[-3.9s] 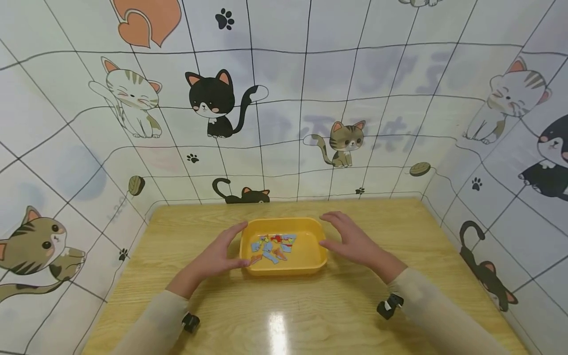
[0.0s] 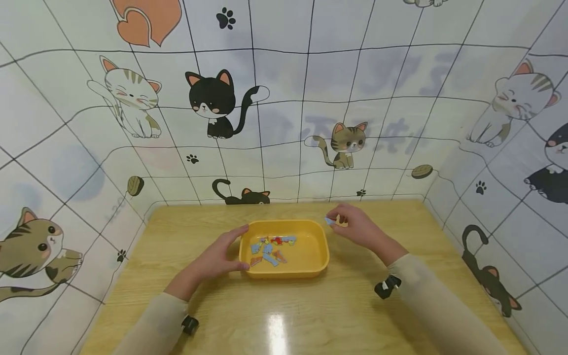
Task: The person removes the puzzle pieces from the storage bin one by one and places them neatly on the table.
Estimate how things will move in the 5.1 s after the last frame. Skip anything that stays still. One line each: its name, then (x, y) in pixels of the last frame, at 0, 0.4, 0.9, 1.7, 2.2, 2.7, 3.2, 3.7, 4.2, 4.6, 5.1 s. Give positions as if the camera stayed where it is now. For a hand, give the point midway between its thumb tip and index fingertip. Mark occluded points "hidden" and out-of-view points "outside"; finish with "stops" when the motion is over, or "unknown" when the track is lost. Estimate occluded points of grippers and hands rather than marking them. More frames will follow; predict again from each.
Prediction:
blue puzzle piece with dark stripe: (331, 221) (334, 227) (332, 231) stops
right hand: (331, 223) (335, 229) (334, 232) (334, 236) (334, 233) (335, 225) (316, 230) (294, 246) (284, 258) stops

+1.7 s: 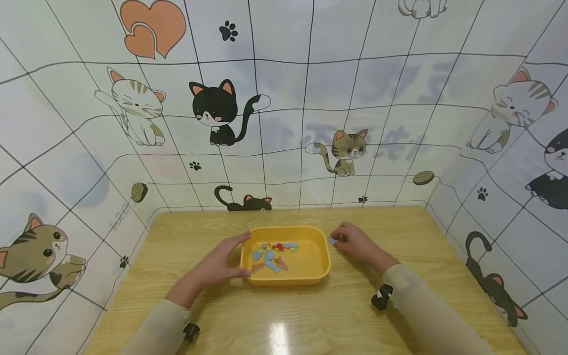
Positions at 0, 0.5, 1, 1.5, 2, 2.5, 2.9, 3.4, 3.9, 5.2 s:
orange puzzle piece: (281, 263) (281, 263) (281, 263) (281, 263) (281, 263) (281, 263) (281, 261) (282, 261) (286, 254) (328, 226)
right hand: (335, 242) (336, 239) (337, 231) (317, 236) (295, 252) (286, 264) (286, 266) (286, 264) (288, 256) (333, 231)

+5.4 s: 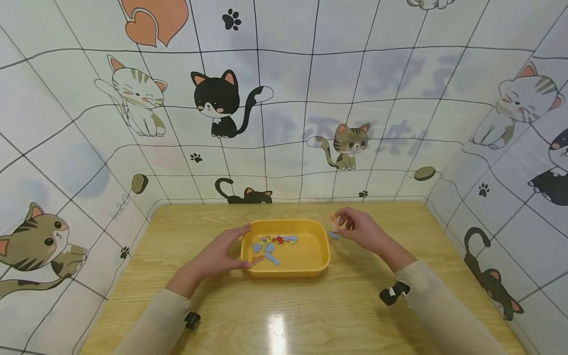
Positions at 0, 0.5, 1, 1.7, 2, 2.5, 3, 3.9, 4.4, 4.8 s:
orange puzzle piece: (335, 221) (345, 226) (346, 231) (343, 234) stops
right hand: (339, 225) (351, 228) (351, 233) (349, 236) (348, 237) (347, 236) (346, 232) (317, 233) (299, 243) (286, 252)

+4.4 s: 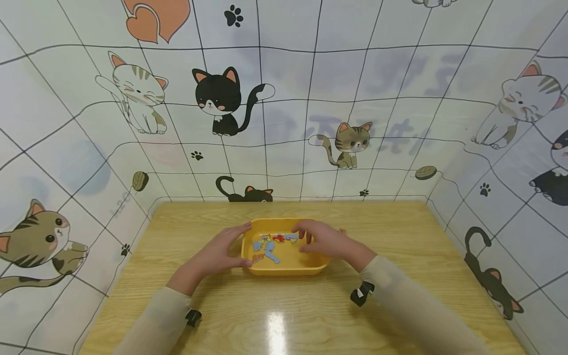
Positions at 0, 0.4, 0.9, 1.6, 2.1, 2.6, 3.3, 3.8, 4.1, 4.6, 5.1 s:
long light blue puzzle piece: (272, 258) (272, 258) (272, 258) (272, 257) (272, 257) (272, 257) (279, 247) (289, 240) (294, 236) (304, 229) (330, 224)
right hand: (300, 242) (287, 251) (276, 257) (275, 257) (275, 257) (276, 259) (282, 250) (292, 241) (297, 238) (306, 230) (332, 225)

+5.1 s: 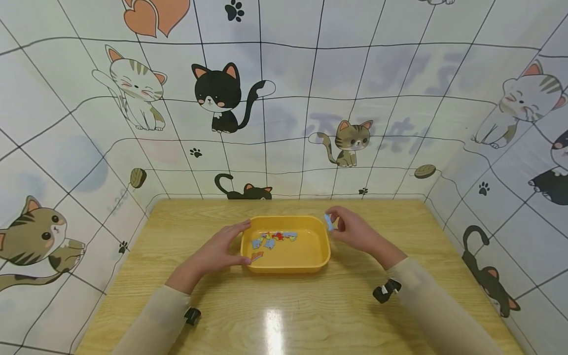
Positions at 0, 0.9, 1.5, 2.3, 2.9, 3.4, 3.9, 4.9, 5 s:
long light blue puzzle piece: (329, 222) (354, 227) (350, 231) (350, 231) (349, 230) hidden hidden (349, 232) (349, 232)
right hand: (332, 223) (356, 228) (353, 232) (353, 233) (350, 229) (335, 223) (311, 232) (279, 245) (278, 245)

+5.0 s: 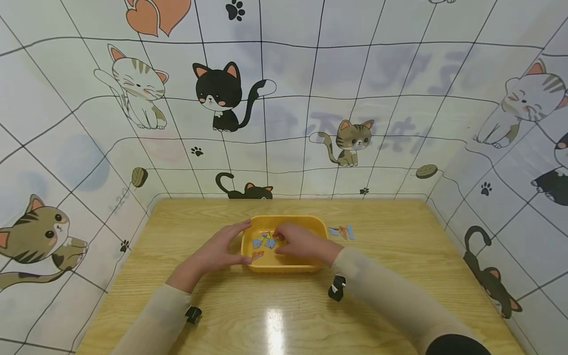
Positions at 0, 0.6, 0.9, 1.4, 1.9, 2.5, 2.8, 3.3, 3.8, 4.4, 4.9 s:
small light blue puzzle piece: (271, 244) (271, 244) (270, 243) (271, 243) (274, 243) (285, 236) (294, 230) (314, 224) (331, 223) (351, 224) (360, 226)
right hand: (279, 245) (276, 245) (274, 246) (275, 245) (277, 245) (288, 238) (298, 231) (318, 225) (335, 224) (355, 224) (364, 226)

